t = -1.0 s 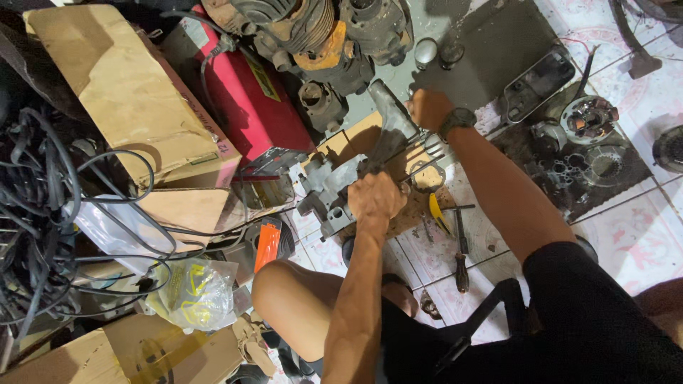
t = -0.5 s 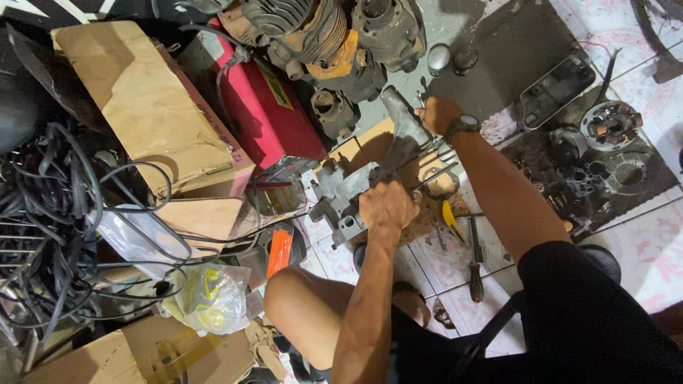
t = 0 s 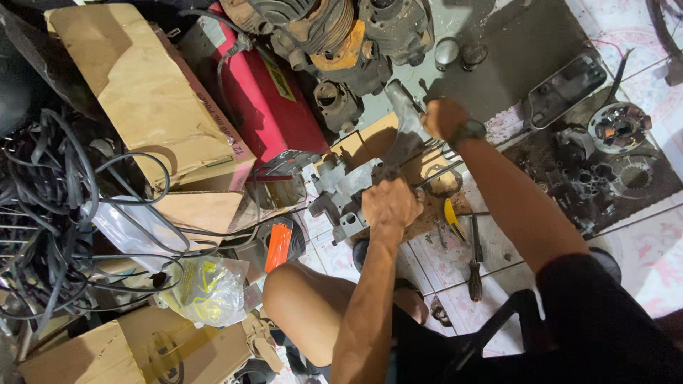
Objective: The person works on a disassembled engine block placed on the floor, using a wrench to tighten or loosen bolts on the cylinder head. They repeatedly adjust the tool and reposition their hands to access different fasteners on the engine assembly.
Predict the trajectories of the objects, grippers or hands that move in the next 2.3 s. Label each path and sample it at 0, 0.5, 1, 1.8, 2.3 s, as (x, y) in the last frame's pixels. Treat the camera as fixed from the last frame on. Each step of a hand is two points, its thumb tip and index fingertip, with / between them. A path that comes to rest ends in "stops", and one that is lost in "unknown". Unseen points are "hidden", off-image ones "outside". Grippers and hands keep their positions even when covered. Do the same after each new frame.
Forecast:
small dark metal tool: (425, 94) (462, 140) (465, 153) (449, 118) (433, 105)
right hand: (423, 117)/(432, 118) (464, 143)/(466, 142) (473, 163)/(472, 158) (446, 120)/(455, 120) (435, 116)/(441, 111)

